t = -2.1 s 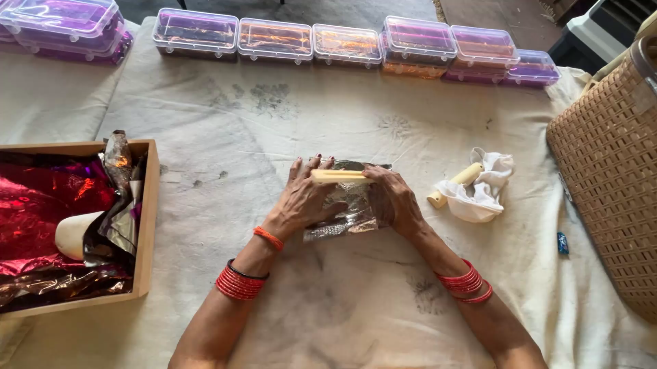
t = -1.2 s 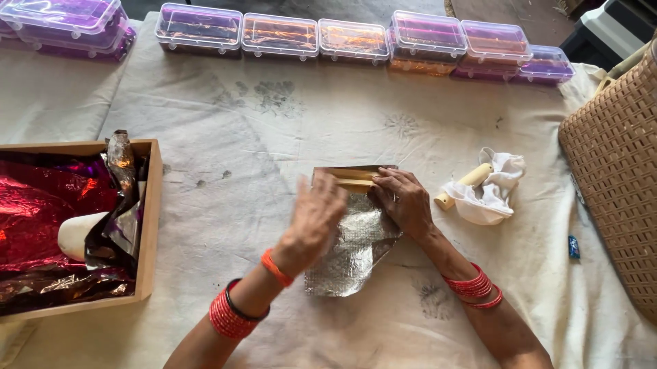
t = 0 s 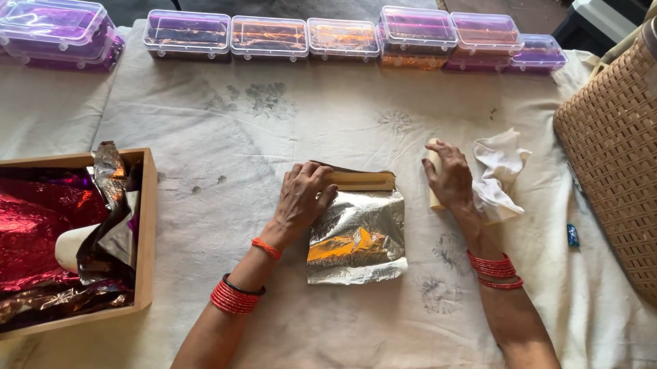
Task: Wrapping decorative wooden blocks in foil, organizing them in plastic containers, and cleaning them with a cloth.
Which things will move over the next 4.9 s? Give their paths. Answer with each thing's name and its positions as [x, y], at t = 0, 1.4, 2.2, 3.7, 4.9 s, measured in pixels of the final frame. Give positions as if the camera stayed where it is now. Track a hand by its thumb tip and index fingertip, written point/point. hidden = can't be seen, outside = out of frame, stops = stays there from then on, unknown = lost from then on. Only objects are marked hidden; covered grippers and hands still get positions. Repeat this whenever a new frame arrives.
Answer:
copper and silver foil sheet: [356, 231] [342, 221] [352, 182] [347, 177] [349, 177]
grooved pale wooden block: [359, 181] [336, 187] hidden hidden hidden
rounded pale wooden block: [435, 174] [341, 175] [355, 180] hidden hidden
left hand: [336, 189]/[328, 170] [333, 200]/[320, 139] [316, 192]/[321, 171] [314, 191]/[317, 176] [307, 185]/[316, 175]
right hand: [426, 159]/[430, 145] [353, 186]/[355, 162] [381, 196]/[379, 169] [395, 193]/[384, 170] [398, 196]/[384, 170]

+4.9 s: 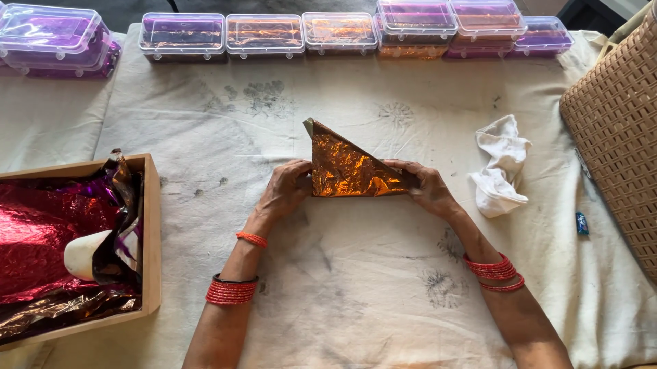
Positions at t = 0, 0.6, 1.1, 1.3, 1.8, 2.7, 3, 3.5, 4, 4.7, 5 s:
copper and silver foil sheet: [351, 170] [350, 170] [350, 174] [351, 172] [350, 180] [360, 237] [360, 236] [363, 235] [353, 228] [346, 195] [359, 203]
left hand: [309, 180]/[318, 170] [315, 182]/[319, 172] [317, 184]/[319, 169] [316, 185]/[322, 169] [320, 189]/[323, 173] [325, 193]/[328, 176] [324, 191]/[329, 176] [325, 194]/[327, 177] [326, 196]/[328, 177] [304, 185]/[328, 172] [308, 189]/[325, 172]
right hand: [401, 188]/[386, 162] [398, 188]/[388, 162] [407, 184]/[399, 173] [406, 182]/[397, 169] [382, 199]/[383, 155] [362, 166]/[362, 157] [365, 163]/[367, 158] [364, 166]/[363, 163] [364, 161]/[361, 159] [353, 172]/[351, 160] [357, 174]/[352, 160]

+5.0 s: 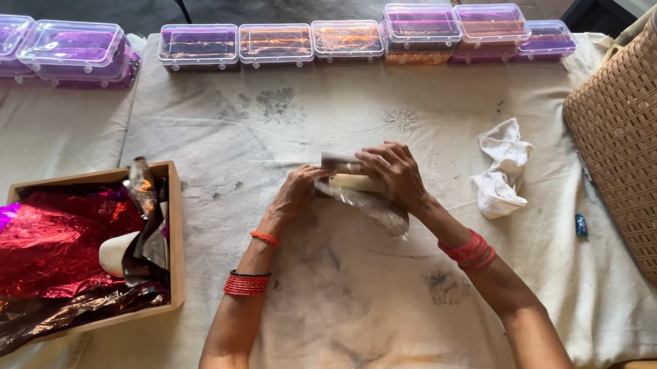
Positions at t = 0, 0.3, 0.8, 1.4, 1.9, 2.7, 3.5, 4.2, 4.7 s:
copper and silver foil sheet: [364, 200] [359, 213] [360, 220] [359, 195] [361, 193] [354, 201] [360, 205] [353, 201] [356, 212]
left hand: [316, 186]/[331, 171] [331, 190]/[332, 169] [334, 191]/[335, 170] [307, 182]/[330, 169] [310, 185]/[328, 171] [309, 183]/[329, 170] [327, 189]/[332, 174] [319, 182]/[337, 170] [338, 196]/[338, 173]
right hand: [362, 172]/[357, 159] [358, 257]/[347, 237] [389, 185]/[385, 174] [384, 191]/[394, 163] [385, 205]/[400, 164] [392, 199]/[409, 169] [388, 201]/[409, 170] [382, 205]/[396, 170] [365, 235]/[375, 241]

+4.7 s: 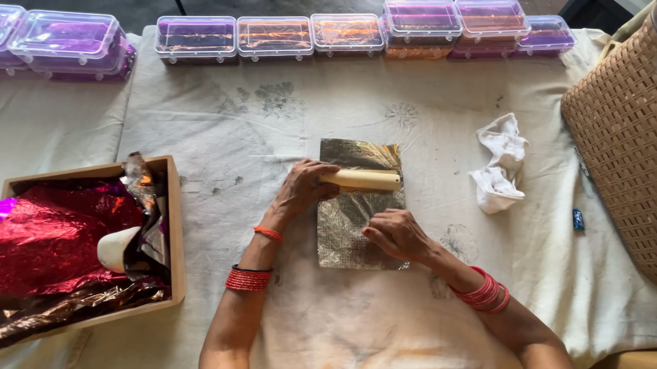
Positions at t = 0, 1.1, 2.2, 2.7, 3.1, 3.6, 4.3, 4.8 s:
copper and silver foil sheet: [357, 208] [351, 213] [361, 218] [361, 222] [360, 222] stops
rounded pale wooden block: [361, 179] [365, 178] [355, 177] [346, 178] [343, 178] [343, 177] hidden hidden
left hand: [338, 192]/[339, 169] [342, 190]/[340, 167] [343, 188]/[337, 168] [343, 184]/[329, 153] [342, 186]/[335, 158] [342, 188]/[333, 166] [341, 173]/[335, 171] [339, 178]/[335, 171]
right hand: [366, 231]/[376, 237] [370, 211]/[365, 197] [369, 160]/[367, 157] [367, 185]/[363, 179] [366, 188]/[360, 178] [365, 189]/[361, 177] [363, 189]/[361, 176] [371, 182]/[367, 177]

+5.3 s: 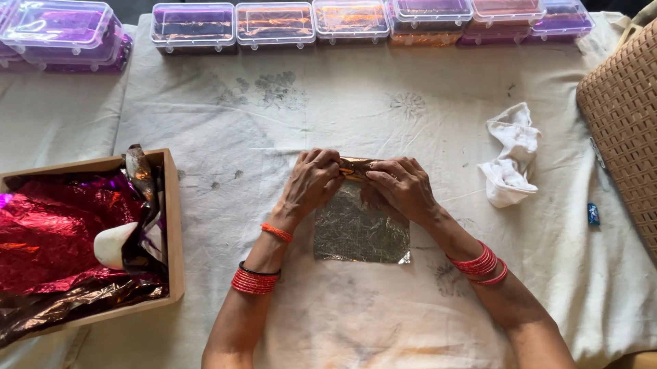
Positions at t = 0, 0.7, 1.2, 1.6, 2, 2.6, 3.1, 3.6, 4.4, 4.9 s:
copper and silver foil sheet: [360, 217] [369, 219] [363, 198] [370, 204] [362, 206] [367, 189] [367, 187] [376, 184] [373, 188] [371, 186]
left hand: [343, 179]/[338, 172] [345, 180]/[342, 162] [348, 176]/[343, 162] [346, 179]/[346, 159] [342, 180]/[345, 160] [340, 183]/[347, 163] [339, 184]/[344, 164] [370, 179]/[370, 159] stops
right hand: [372, 184]/[369, 174] [379, 170]/[376, 166] [379, 177]/[375, 173] [379, 178]/[374, 170] [377, 186]/[375, 179] [382, 177]/[370, 155] [394, 177]/[386, 159] [402, 175]/[392, 158] [411, 177]/[405, 170] [430, 171]/[421, 176]

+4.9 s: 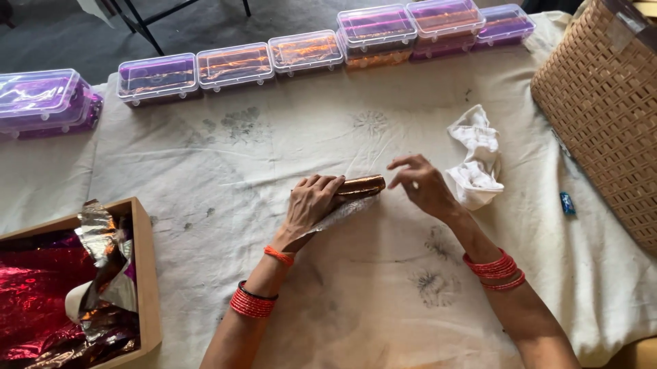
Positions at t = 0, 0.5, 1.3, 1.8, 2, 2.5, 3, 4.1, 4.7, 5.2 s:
copper and silver foil sheet: [347, 202] [353, 208] [347, 228] [350, 228] [350, 227] [348, 224] [349, 224] [346, 222] [350, 225] [350, 229]
left hand: [345, 196]/[342, 176] [346, 196]/[343, 177] [346, 182]/[341, 175] [342, 189]/[331, 181] [337, 181]/[328, 177] [334, 184]/[332, 174] [326, 186]/[338, 169] [289, 192]/[300, 172] [336, 183]/[332, 170] [337, 198]/[332, 180]
right hand: [401, 178]/[394, 185] [367, 198]/[354, 176] [392, 270]/[380, 265] [402, 262]/[390, 255] [400, 261]/[388, 253] [400, 257]/[385, 248] [395, 301]/[376, 274] [354, 188]/[348, 165] [358, 187]/[350, 170] [361, 186]/[352, 168]

